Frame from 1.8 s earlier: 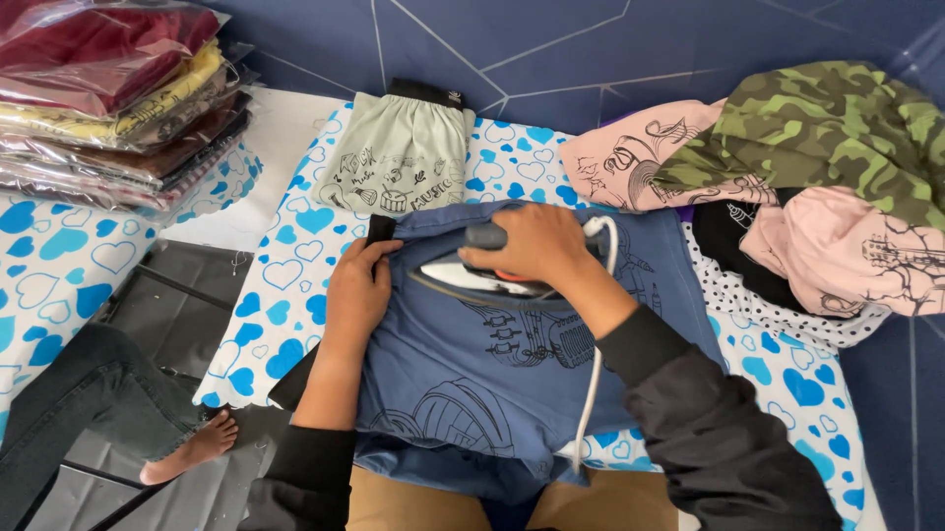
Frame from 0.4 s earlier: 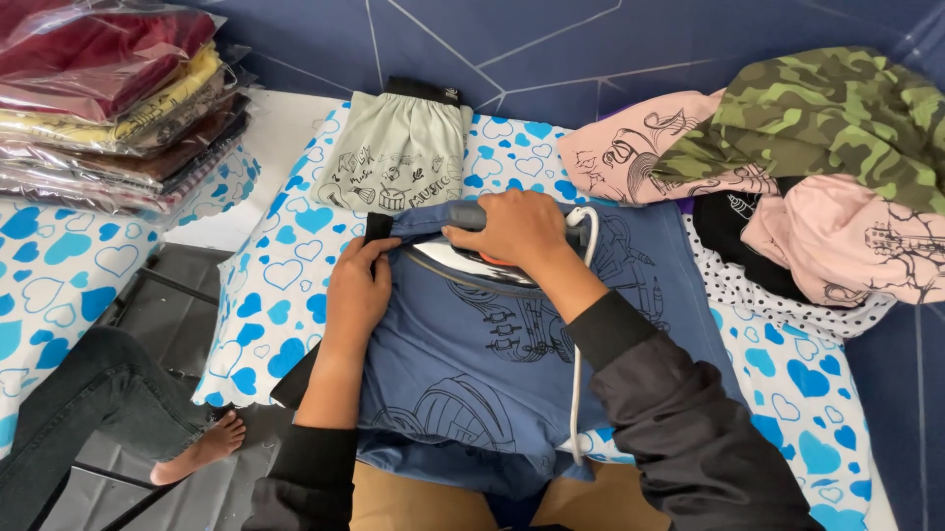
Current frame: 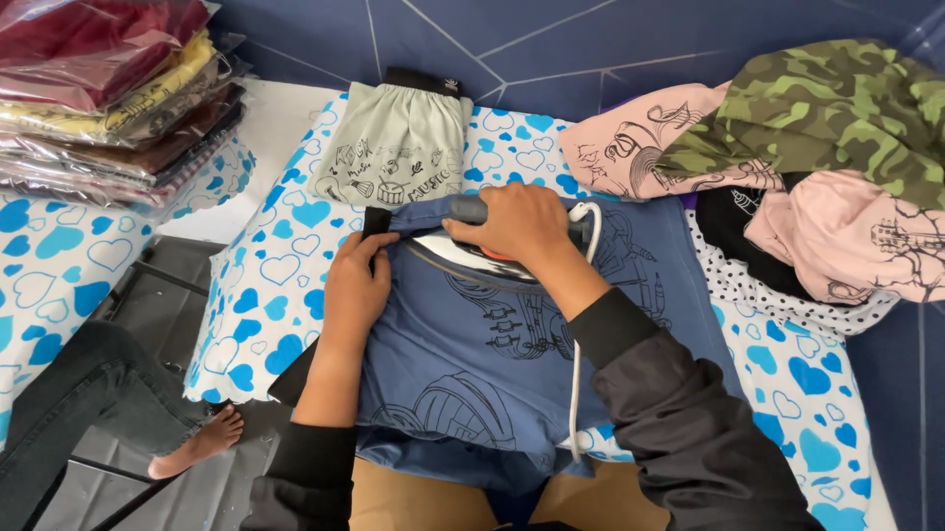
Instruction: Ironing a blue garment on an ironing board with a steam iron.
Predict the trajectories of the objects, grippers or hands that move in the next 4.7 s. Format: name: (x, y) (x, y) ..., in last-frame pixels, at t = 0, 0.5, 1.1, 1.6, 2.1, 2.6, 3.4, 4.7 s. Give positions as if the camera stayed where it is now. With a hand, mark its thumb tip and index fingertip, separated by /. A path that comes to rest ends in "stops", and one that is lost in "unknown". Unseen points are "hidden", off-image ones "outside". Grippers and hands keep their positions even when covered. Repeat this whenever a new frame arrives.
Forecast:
steam iron with grey handle: (490, 255) (474, 256) (553, 285) (492, 291) (596, 346) (656, 379) (662, 268) (671, 264)
left hand: (378, 255)/(396, 243) (377, 254)/(392, 237) (380, 257)/(394, 239) (380, 258)/(393, 239) (378, 255)/(393, 239) (381, 258)/(394, 242) (382, 260)/(394, 244) (387, 218)/(382, 219)
right hand: (445, 234)/(490, 221) (421, 237)/(468, 223) (517, 264)/(555, 251) (449, 267)/(490, 255) (560, 329)/(598, 314) (631, 373)/(667, 348) (628, 226)/(678, 239) (648, 211)/(695, 232)

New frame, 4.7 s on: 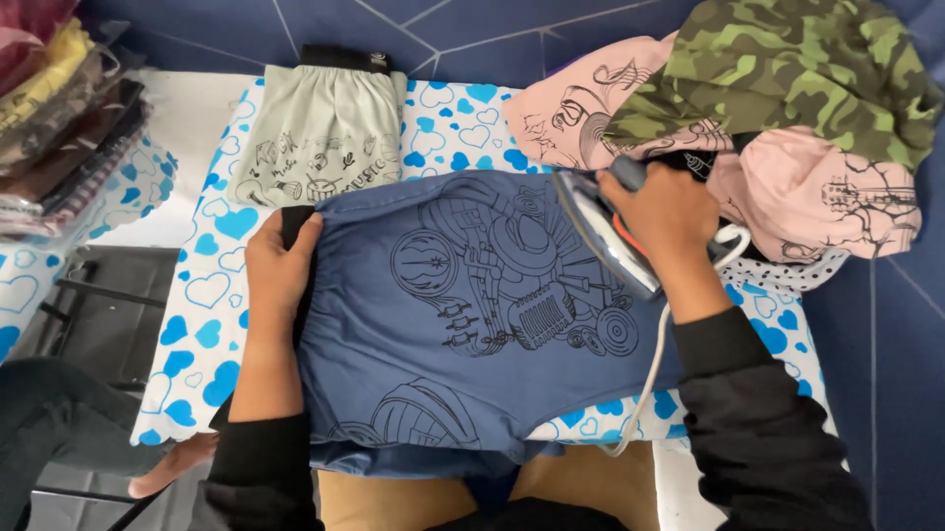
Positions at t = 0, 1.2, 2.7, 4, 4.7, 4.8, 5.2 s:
steam iron with grey handle: (623, 230) (614, 267) (538, 233) (510, 241) (563, 231) (560, 227) (569, 228)
left hand: (317, 214)/(313, 214) (319, 221)/(301, 214) (308, 210)/(294, 208) (316, 211)/(302, 206) stops
right hand: (595, 177)/(646, 194) (579, 216)/(637, 230) (496, 200)/(545, 206) (466, 206)/(520, 204) (526, 188)/(579, 199) (526, 184)/(577, 195) (535, 175)/(584, 192)

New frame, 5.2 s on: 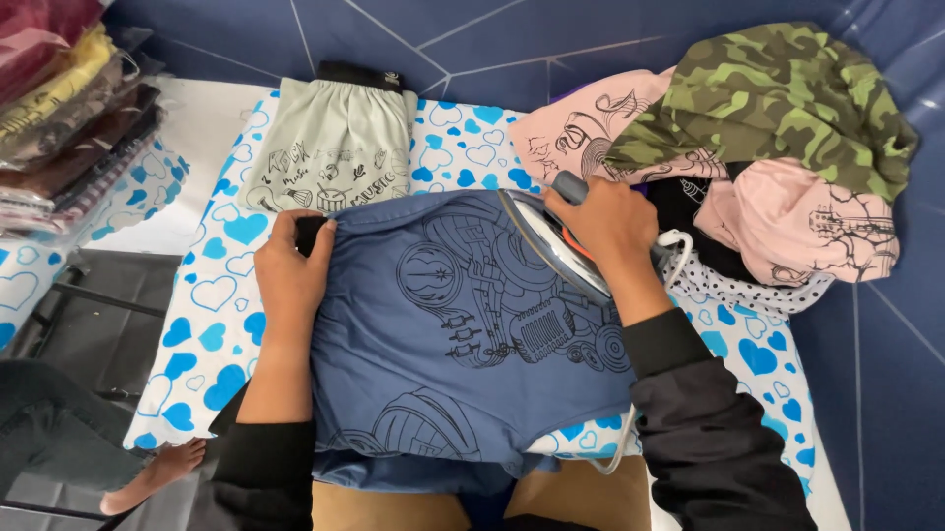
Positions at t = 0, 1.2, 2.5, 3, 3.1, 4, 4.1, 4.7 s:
steam iron with grey handle: (570, 243) (587, 254) (622, 258) (628, 261) (629, 255) (634, 264) (635, 269) (600, 335)
right hand: (540, 192)/(585, 210) (557, 202)/(605, 220) (602, 209)/(646, 224) (616, 209)/(657, 222) (615, 205)/(655, 217) (626, 213)/(661, 225) (623, 219)/(658, 231) (572, 292)/(618, 288)

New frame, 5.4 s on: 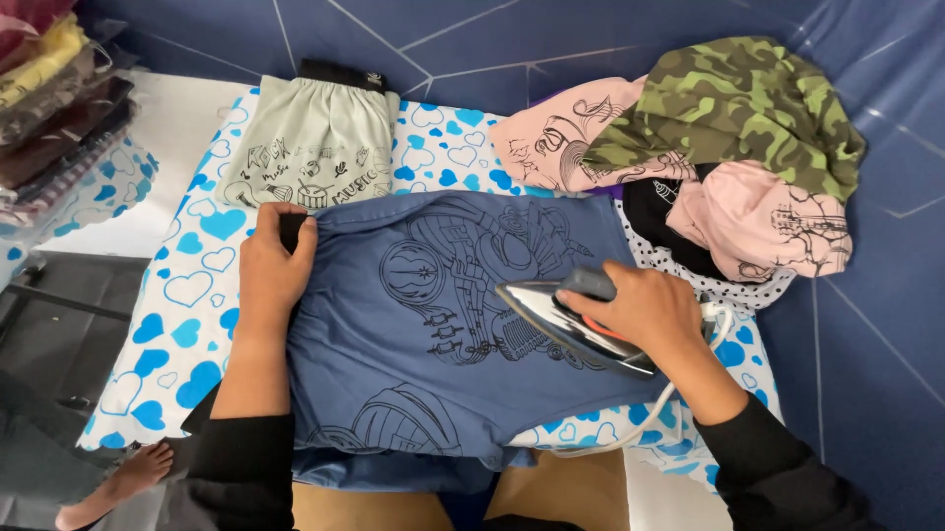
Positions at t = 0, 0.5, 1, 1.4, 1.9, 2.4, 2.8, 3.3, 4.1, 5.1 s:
steam iron with grey handle: (585, 320) (562, 283) (526, 239) (504, 229) (478, 228) (473, 219) (473, 213) (478, 215) (499, 214) (554, 235)
left hand: (312, 222)/(302, 214) (320, 228)/(312, 213) (315, 224)/(312, 222) (325, 240)/(319, 215) (328, 225)/(322, 223) (328, 229)/(320, 212) (328, 229)/(318, 210) (324, 230)/(307, 209) stops
right hand: (562, 302)/(611, 289) (539, 267)/(586, 257) (496, 217)/(541, 210) (476, 204)/(519, 194) (444, 203)/(485, 190) (443, 187)/(487, 182) (442, 172)/(486, 177) (446, 176)/(493, 181) (471, 167)/(518, 180) (531, 188)/(572, 204)

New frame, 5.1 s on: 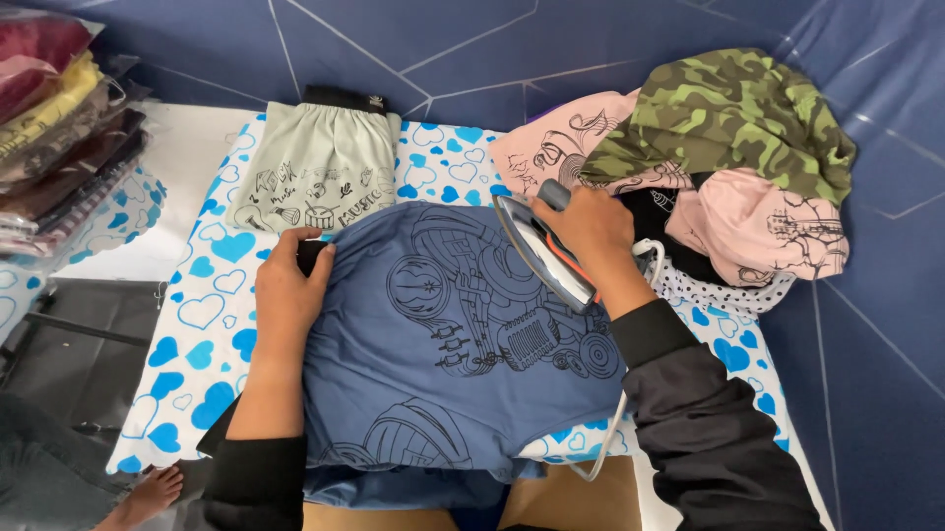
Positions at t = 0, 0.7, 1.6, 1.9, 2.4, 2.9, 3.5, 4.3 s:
steam iron with grey handle: (555, 248) (586, 264) (584, 310) (584, 292) (579, 296) (598, 339) (593, 378) (512, 362)
left hand: (330, 250)/(317, 234) (330, 250)/(316, 236) (326, 246)/(307, 231) (326, 246)/(309, 231) (325, 246)/(306, 232) (327, 292)/(286, 248) (315, 322)/(329, 310) (306, 316)/(326, 302)
right hand: (531, 203)/(572, 217) (561, 219)/(605, 231) (560, 286)/(606, 282) (559, 268)/(604, 268) (550, 276)/(594, 271) (577, 339)/(608, 305) (578, 391)/(603, 348) (492, 372)/(526, 334)

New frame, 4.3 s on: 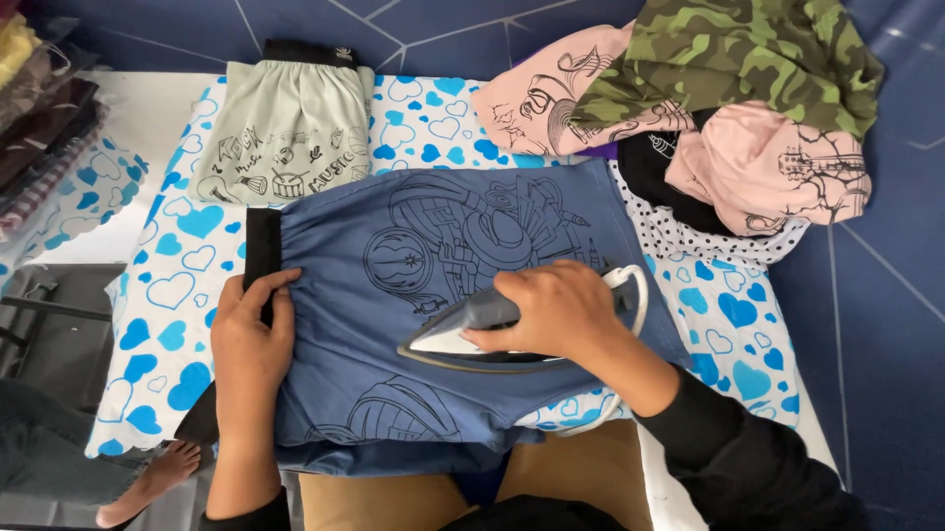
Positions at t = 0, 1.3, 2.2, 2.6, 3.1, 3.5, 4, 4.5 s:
steam iron with grey handle: (493, 330) (446, 335) (554, 257) (495, 298) (414, 276) (392, 254) (393, 236) (406, 240)
left hand: (275, 292)/(295, 277) (287, 295)/(292, 269) (286, 251)/(293, 229) (282, 250)/(292, 231) (278, 247)/(292, 229) (280, 249)/(294, 227) stops
right hand: (471, 342)/(508, 300) (412, 340)/(457, 304) (522, 238)/(572, 234) (475, 304)/(505, 267) (384, 283)/(416, 244) (356, 248)/(391, 210) (350, 230)/(393, 196) (362, 229)/(405, 200)

